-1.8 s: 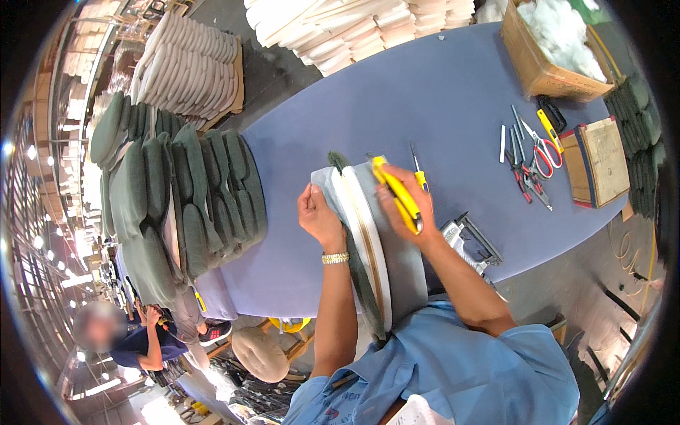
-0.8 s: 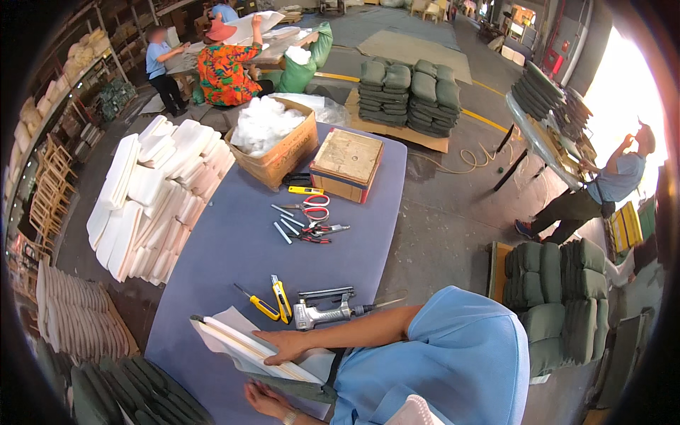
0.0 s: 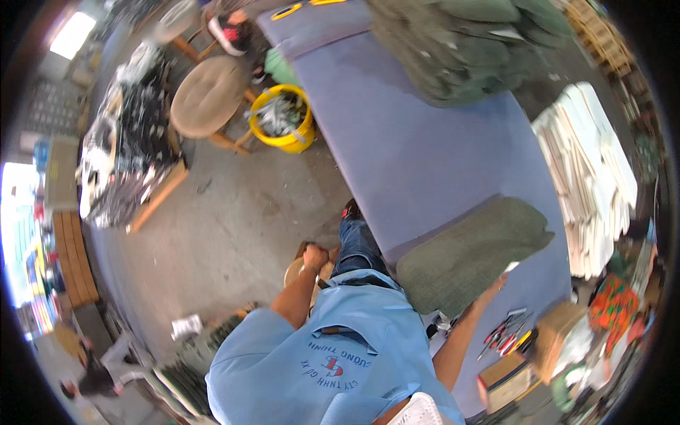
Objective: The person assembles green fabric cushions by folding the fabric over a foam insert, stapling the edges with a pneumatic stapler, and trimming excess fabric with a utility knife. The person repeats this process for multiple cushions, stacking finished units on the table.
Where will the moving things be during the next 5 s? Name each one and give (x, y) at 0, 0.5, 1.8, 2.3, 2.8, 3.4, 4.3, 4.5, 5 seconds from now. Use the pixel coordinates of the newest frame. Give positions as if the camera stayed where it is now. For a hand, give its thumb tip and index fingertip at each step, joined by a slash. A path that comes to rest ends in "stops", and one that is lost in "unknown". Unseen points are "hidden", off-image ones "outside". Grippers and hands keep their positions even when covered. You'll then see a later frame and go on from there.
green fabric cushion with foam insert: (471, 255) (475, 253) (502, 227) (526, 253) (536, 253) (522, 267) (514, 158) (480, 186) (483, 182)
left hand: (326, 250)/(324, 249) (324, 158)/(313, 151) (489, 188)/(534, 172) (536, 190)/(570, 177) (577, 211)/(597, 204) (543, 228)/(567, 199) (444, 189)/(431, 155) (432, 213)/(424, 182) (424, 223)/(420, 195)
right hand: (506, 270)/(502, 261) (510, 267)/(506, 255) (512, 256)/(542, 224) (557, 243)/(555, 236) unknown

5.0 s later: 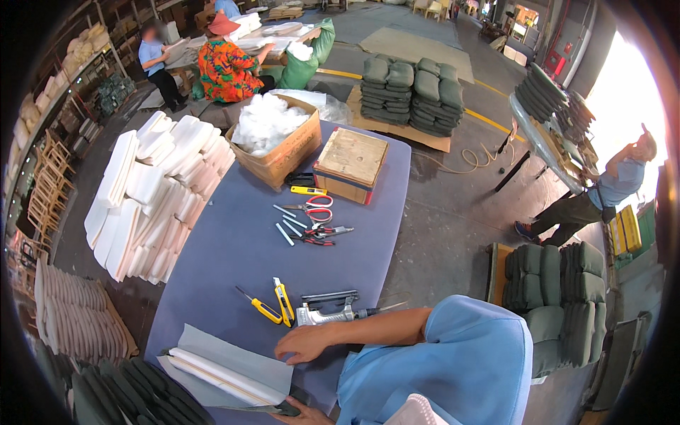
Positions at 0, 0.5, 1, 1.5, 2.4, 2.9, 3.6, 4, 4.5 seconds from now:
green fabric cushion with foam insert: (226, 375) (224, 374) (229, 379) (232, 374) (246, 387) (254, 385) (254, 384) (253, 379) (246, 372)
yellow utility knife: (284, 301) (284, 301) (284, 301) (284, 301) (284, 301) (284, 306) (251, 295) (263, 370) (263, 374)
left hand: (291, 399)/(276, 413) (295, 400)/(276, 406) (294, 394)/(282, 399) (280, 396)/(280, 395) (293, 397)/(288, 400) (287, 397)/(289, 400) (288, 398)/(291, 400) (288, 391)/(290, 393) (291, 391)/(290, 394)
right hand: (291, 366)/(282, 358) (294, 396)/(276, 390) (297, 381)/(289, 376) (255, 377)/(233, 367) (259, 391)/(240, 383) (287, 309)/(274, 307) (255, 293)/(246, 291) (242, 346)/(247, 360) (243, 363)/(256, 370)

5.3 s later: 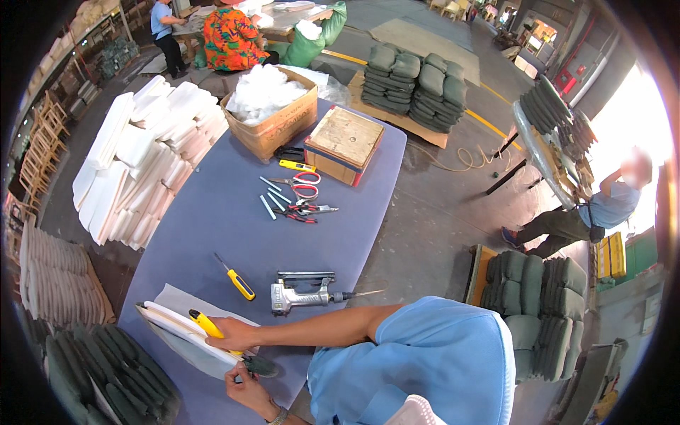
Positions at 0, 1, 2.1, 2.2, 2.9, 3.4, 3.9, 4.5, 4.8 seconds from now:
green fabric cushion with foam insert: (200, 335) (199, 335) (215, 349) (214, 348) (215, 345) (210, 344) stops
yellow utility knife: (212, 329) (215, 314) (224, 336) (221, 335) (221, 332) stops
left hand: (239, 362)/(244, 370) (254, 359)/(260, 365) (260, 359)/(266, 363) stops
right hand: (206, 340)/(204, 325) (207, 326)/(212, 323) (223, 341)/(229, 340) (221, 339)/(228, 338) (220, 334)/(228, 336) (220, 336)/(229, 335) (220, 337)/(226, 334) (220, 334)/(226, 329) (217, 332)/(223, 329)

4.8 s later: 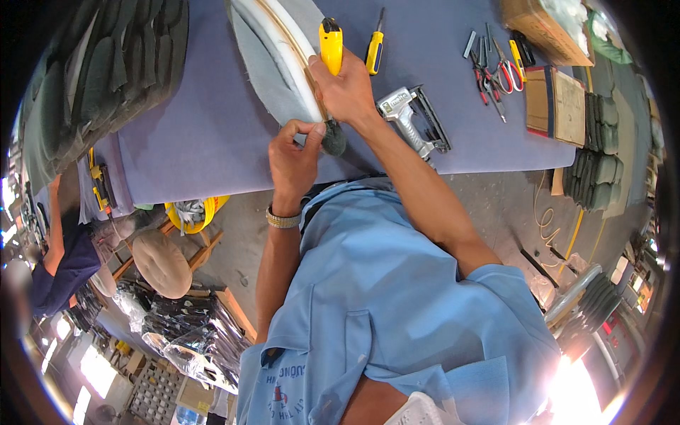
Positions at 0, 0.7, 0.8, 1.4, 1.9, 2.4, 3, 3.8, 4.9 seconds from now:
green fabric cushion with foam insert: (283, 62) (280, 59) (277, 61) (276, 70) (279, 74) (281, 74) (286, 76) (288, 78) (278, 72)
yellow utility knife: (330, 58) (319, 54) (317, 56) (329, 62) (324, 72) (325, 74) (331, 73) (327, 69) (321, 70)
left hand: (323, 125)/(318, 132) (311, 130)/(309, 137) (309, 133)/(308, 139) (313, 135)/(307, 145) (313, 136)/(308, 146) (316, 135)/(311, 145) (321, 133)/(315, 143) (318, 136)/(314, 146) (305, 142)/(300, 150)
right hand: (312, 62)/(317, 66) (300, 55)/(306, 62) (299, 57)/(306, 65) (303, 62)/(304, 70) (301, 77)/(308, 87) (303, 79)/(310, 89) (309, 75)/(314, 88) (306, 75)/(312, 78) (299, 72)/(305, 81)

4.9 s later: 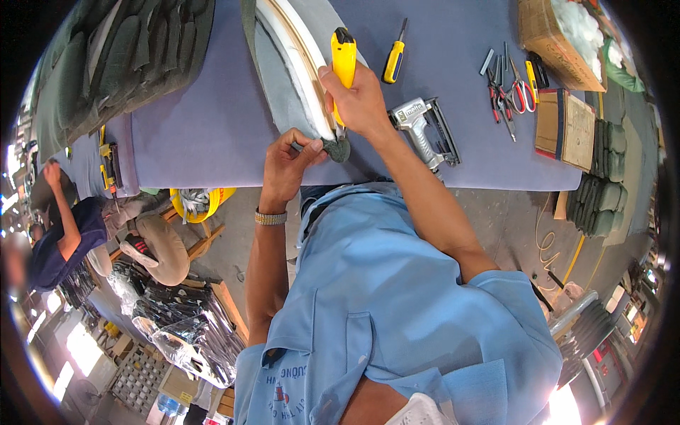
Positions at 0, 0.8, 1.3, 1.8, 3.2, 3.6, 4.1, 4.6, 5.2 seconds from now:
green fabric cushion with foam insert: (300, 70) (305, 74) (303, 71) (307, 65) (313, 51) (321, 62) (321, 60) (325, 54) (295, 63)
yellow utility knife: (342, 72) (343, 78) (346, 70) (441, 82) (431, 156) (389, 162) (375, 158) (374, 151) (461, 107)
left hand: (319, 141)/(314, 149) (326, 139)/(321, 145) (321, 140)/(314, 147) (318, 140)/(314, 143) (345, 131)/(343, 126) (346, 124)/(338, 121) (346, 126)/(336, 123) (346, 126)/(334, 128) (285, 130)/(268, 138)
right hand: (321, 72)/(326, 81) (324, 79)/(329, 87) (325, 68)/(328, 80) (425, 71)/(426, 76) (421, 165)/(416, 129) (385, 175)/(382, 144) (372, 170)/(370, 139) (376, 164)/(376, 134) (456, 111)/(473, 98)

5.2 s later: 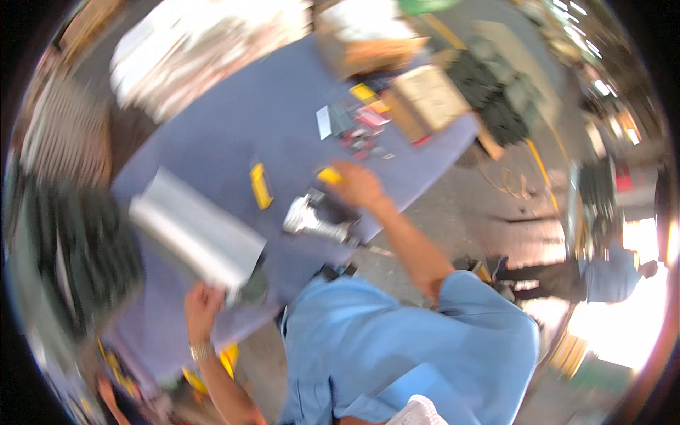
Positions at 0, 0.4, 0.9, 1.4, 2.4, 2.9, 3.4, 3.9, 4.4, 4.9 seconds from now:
green fabric cushion with foam insert: (200, 236) (191, 266) (195, 280) (197, 282) (198, 271) (225, 284) (224, 266) (222, 273) (224, 250) (229, 248)
yellow utility knife: (330, 176) (340, 166) stops
left hand: (221, 291)/(215, 303) (198, 315)/(203, 318) (228, 294)/(223, 290) (247, 348)/(246, 345) (212, 292)/(218, 297) (236, 323)/(209, 310) (211, 320)/(187, 311) (231, 316)/(216, 330) (243, 281)/(203, 278) (217, 243)/(183, 240)
right hand: (326, 185)/(332, 162) (297, 241)/(291, 226) (296, 251)/(290, 234) (293, 271)/(289, 259) (244, 280)/(250, 263) (288, 254)/(262, 236) (236, 225)/(223, 197) (231, 226)/(241, 216) (230, 207)/(241, 213) (233, 204)/(240, 212)

